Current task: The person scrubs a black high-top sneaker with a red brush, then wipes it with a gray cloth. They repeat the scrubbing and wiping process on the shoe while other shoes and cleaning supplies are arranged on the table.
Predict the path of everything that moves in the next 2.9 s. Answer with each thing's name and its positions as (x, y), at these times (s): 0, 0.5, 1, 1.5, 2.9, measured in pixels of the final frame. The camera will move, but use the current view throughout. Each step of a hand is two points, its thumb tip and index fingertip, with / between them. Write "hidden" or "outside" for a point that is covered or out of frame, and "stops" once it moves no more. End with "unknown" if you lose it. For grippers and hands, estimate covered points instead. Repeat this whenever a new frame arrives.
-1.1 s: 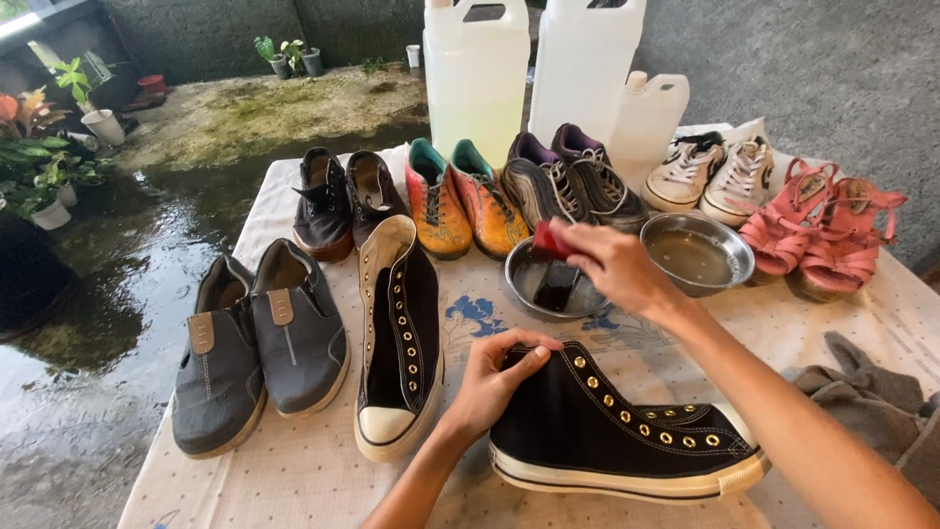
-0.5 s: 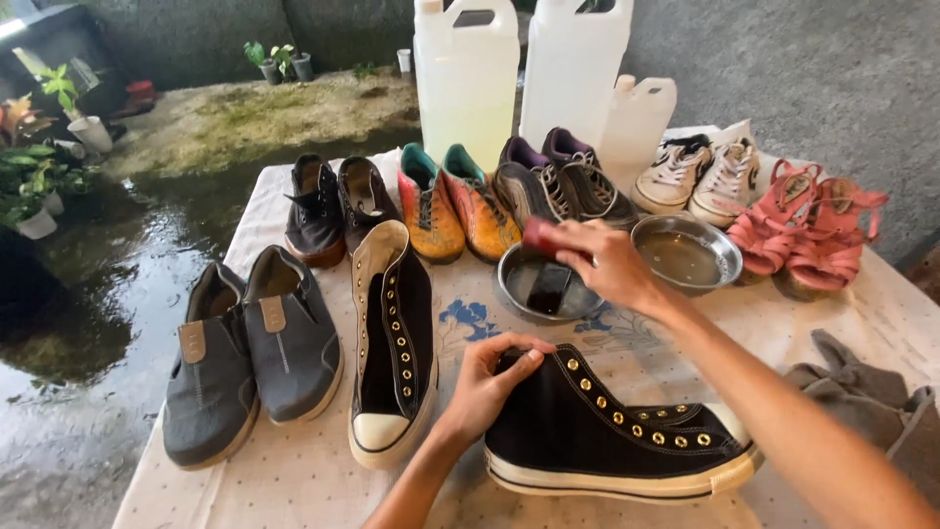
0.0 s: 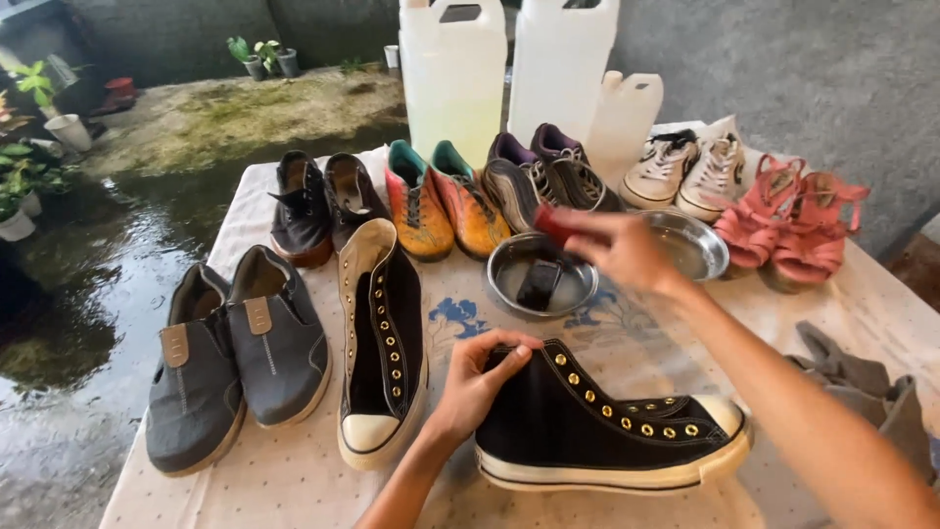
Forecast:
red scrub brush: (560, 225) (685, 220) (677, 236) (677, 235) (700, 184)
right hand: (569, 250)/(548, 213) (681, 234)/(697, 222) (667, 242)/(682, 230) (670, 243)/(681, 237) (703, 199)/(701, 171)

